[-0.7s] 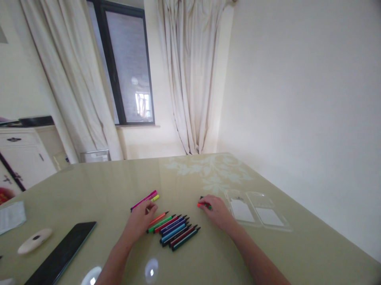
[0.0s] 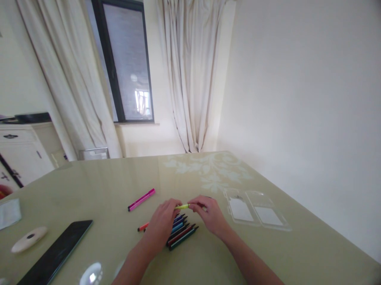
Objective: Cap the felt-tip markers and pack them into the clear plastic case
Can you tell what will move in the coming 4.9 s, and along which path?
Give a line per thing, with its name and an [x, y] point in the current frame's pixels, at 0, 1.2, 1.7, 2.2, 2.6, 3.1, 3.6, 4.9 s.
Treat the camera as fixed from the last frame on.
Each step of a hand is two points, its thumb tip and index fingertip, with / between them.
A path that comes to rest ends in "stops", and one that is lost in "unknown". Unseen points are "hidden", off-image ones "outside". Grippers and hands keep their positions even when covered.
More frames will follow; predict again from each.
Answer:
yellow felt-tip marker: [179, 207] [150, 223] stops
pink felt-tip marker: [142, 201] [145, 200] [164, 194] [183, 207] [161, 197] [147, 212] [150, 218] [150, 218]
yellow marker cap: [186, 206] [207, 208] stops
pink marker cap: [152, 193] [152, 193] [175, 190] [192, 205] [214, 189] [199, 207] [198, 210] [198, 211]
magenta marker cap: [151, 191] [151, 191] [151, 191] [151, 191] [151, 191] [151, 191] [152, 191] [209, 192]
left hand: [177, 208]/[180, 208] [138, 204]/[137, 205] [156, 197]/[157, 198] [179, 208]/[181, 208] [160, 198]/[162, 203] [153, 211]/[149, 215] [139, 203]/[139, 200] [147, 201]/[149, 203]
right hand: [191, 203]/[188, 205] [205, 209]/[206, 207] [197, 205]/[198, 199] [191, 204]/[189, 205] [210, 188]/[207, 189] [197, 211]/[197, 211] [196, 210]/[196, 210] [208, 194]/[207, 193]

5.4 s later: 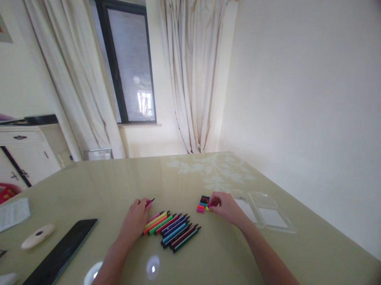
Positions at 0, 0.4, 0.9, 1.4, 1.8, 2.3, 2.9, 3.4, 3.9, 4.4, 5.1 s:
magenta felt-tip marker: [147, 203] [151, 207] [152, 214] [150, 215] [142, 208] stops
dark green felt-tip marker: [187, 239] [187, 239] [187, 239] [187, 239] [187, 239] [189, 228] [186, 223] [184, 219] [182, 215] stops
brown felt-tip marker: [184, 237] [184, 237] [184, 237] [184, 237] [184, 237] [187, 225] [184, 221] [182, 217] [179, 213] stops
clear plastic case: [260, 211] [260, 211] [260, 211] [260, 211] [260, 211] [257, 209] [243, 206] [235, 208] [232, 207] [244, 209] [243, 210]
magenta marker cap: [211, 205] [209, 208] [208, 210] [208, 211] [208, 210] [204, 210] stops
dark green marker cap: [205, 197] [205, 197] [205, 197] [205, 197] [205, 197] [205, 197] [205, 197] [205, 197] [205, 197] [205, 197] [189, 191]
left hand: [148, 203]/[150, 202] [152, 205]/[152, 206] [159, 212]/[156, 213] [158, 211]/[155, 215] [185, 221]/[176, 199] [191, 227]/[176, 203] [188, 222]/[171, 202] [186, 218]/[168, 201] [184, 214]/[167, 197] [173, 206]/[174, 210] [179, 218]/[181, 217]
right hand: [211, 208]/[210, 206] [209, 210]/[207, 209] [208, 212]/[208, 212] [210, 213]/[209, 212] [208, 210]/[208, 212] [230, 198]/[232, 199] [218, 200]/[217, 201] [210, 198]/[209, 200] [208, 197]/[207, 198] [217, 194]/[214, 194] [193, 188]/[192, 190]

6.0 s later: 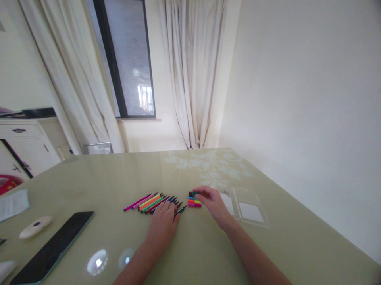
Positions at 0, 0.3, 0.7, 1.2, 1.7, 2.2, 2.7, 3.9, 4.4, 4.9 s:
dark green felt-tip marker: [180, 211] [178, 204] [180, 206] [182, 221] [179, 232] stops
brown felt-tip marker: hidden hidden hidden hidden [176, 209] [176, 202] [176, 200] [180, 219] [184, 232] [184, 232]
pink marker cap: [191, 206] [191, 206] [191, 206] [191, 206] [191, 206] [191, 206] [191, 206] [191, 206] [190, 207] [188, 198]
dark green marker cap: [192, 193] [191, 197] [186, 204] [190, 220] [191, 227] stops
brown marker cap: [190, 193] [190, 193] [190, 193] [190, 193] [189, 195] [186, 186] [191, 190] [188, 214] [197, 226] [197, 226]
left hand: [176, 213]/[177, 214] [177, 204]/[178, 206] [181, 206]/[181, 208] [183, 209]/[179, 218] [173, 211]/[172, 211] [175, 204]/[175, 207] [178, 201]/[179, 200] [181, 223]/[180, 222] [180, 220]/[179, 219] [141, 197]/[143, 200]
right hand: [194, 196]/[193, 192] [194, 197]/[193, 193] [191, 204]/[189, 200] [189, 222]/[188, 218] [193, 195]/[191, 198] [188, 186]/[187, 188] [195, 192]/[192, 188] [193, 200]/[191, 202] [192, 206]/[192, 208] [189, 199]/[189, 198]

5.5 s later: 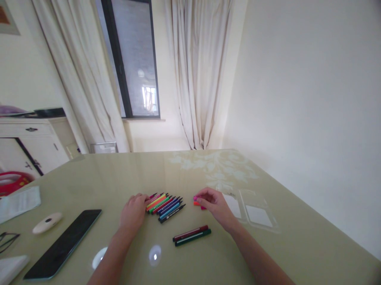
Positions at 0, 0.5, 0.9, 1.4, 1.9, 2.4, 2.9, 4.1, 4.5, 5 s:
yellow felt-tip marker: [155, 201] [155, 201] [155, 201] [155, 201] [155, 201] [155, 201] [155, 201] [155, 201] [155, 201] [182, 202]
pink felt-tip marker: [151, 199] [180, 197] [184, 201] [192, 208] [190, 229] stops
orange felt-tip marker: [157, 203] [157, 203] [157, 203] [157, 203] [158, 202] [159, 202] [182, 202] [193, 223] [190, 226] [190, 226]
yellow marker cap: [203, 204] [203, 204] [203, 204] [203, 204] [203, 204] [203, 204] [203, 204] [204, 204] [204, 203] [198, 197]
pink marker cap: [196, 198] [198, 194] [197, 199] [197, 204] [203, 225] stops
orange marker cap: [196, 203] [196, 203] [196, 203] [197, 205] [197, 206] [196, 199] [196, 196] [202, 220] stops
left hand: [148, 199]/[150, 203] [175, 198]/[179, 198] [179, 201]/[182, 201] [188, 212]/[191, 212] [165, 200]/[166, 204] [156, 201]/[156, 205] [178, 202]/[179, 205] [188, 222]/[187, 225] [153, 200]/[155, 201] [180, 203]/[181, 205]
right hand: [196, 198]/[196, 198] [199, 194]/[198, 192] [196, 198]/[195, 196] [198, 195]/[196, 197] [197, 205]/[197, 206] [197, 199]/[196, 199] [199, 195]/[196, 195] [207, 201]/[205, 205] [208, 202]/[205, 205] [200, 196]/[198, 198]

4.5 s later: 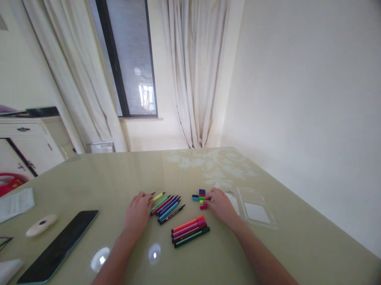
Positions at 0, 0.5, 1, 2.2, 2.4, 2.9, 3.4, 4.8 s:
yellow felt-tip marker: [157, 197] [180, 200] [183, 201] [188, 217] stops
magenta felt-tip marker: [151, 194] [151, 194] [151, 194] [151, 194] [144, 199] [183, 202] [187, 202] [191, 230]
yellow marker cap: [202, 202] [197, 195] [195, 198] [199, 215] stops
magenta marker cap: [204, 207] [204, 207] [204, 207] [202, 206] [202, 197] [195, 196] [194, 201] [203, 225]
left hand: [151, 199]/[154, 200] [178, 202]/[180, 204] [179, 202]/[181, 203] [165, 200]/[166, 203] [144, 198]/[143, 197] [181, 203]/[183, 205] [184, 205]/[186, 206] [157, 201]/[159, 205]
right hand: [206, 200]/[204, 203] [198, 194]/[197, 197] [197, 196]/[195, 197] [203, 206]/[202, 208] [202, 200]/[201, 200] [197, 196]/[195, 196] [196, 200]/[193, 200] [205, 199]/[202, 201]

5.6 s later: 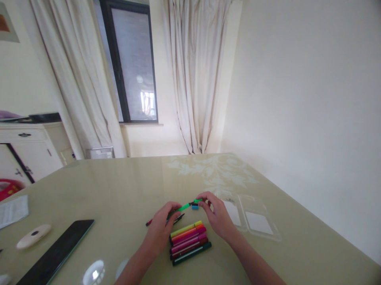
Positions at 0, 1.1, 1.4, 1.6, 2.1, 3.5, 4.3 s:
bright green felt-tip marker: [182, 209] [186, 212] [186, 214] [186, 215] [188, 218] [185, 233] [185, 233]
bright green marker cap: [197, 201] [191, 211] [191, 212] [192, 213] [190, 217] [198, 228] [198, 228]
left hand: [179, 211]/[182, 209] [184, 215]/[189, 213] [186, 217]/[186, 211] [183, 217]/[184, 215] [186, 221]/[187, 220] [173, 216]/[175, 218] [169, 216]/[171, 216]
right hand: [199, 201]/[197, 200] [193, 210]/[190, 213] [191, 213]/[190, 211] [190, 215]/[190, 213] [189, 218]/[189, 218] [200, 210]/[198, 212] [196, 206]/[193, 206]

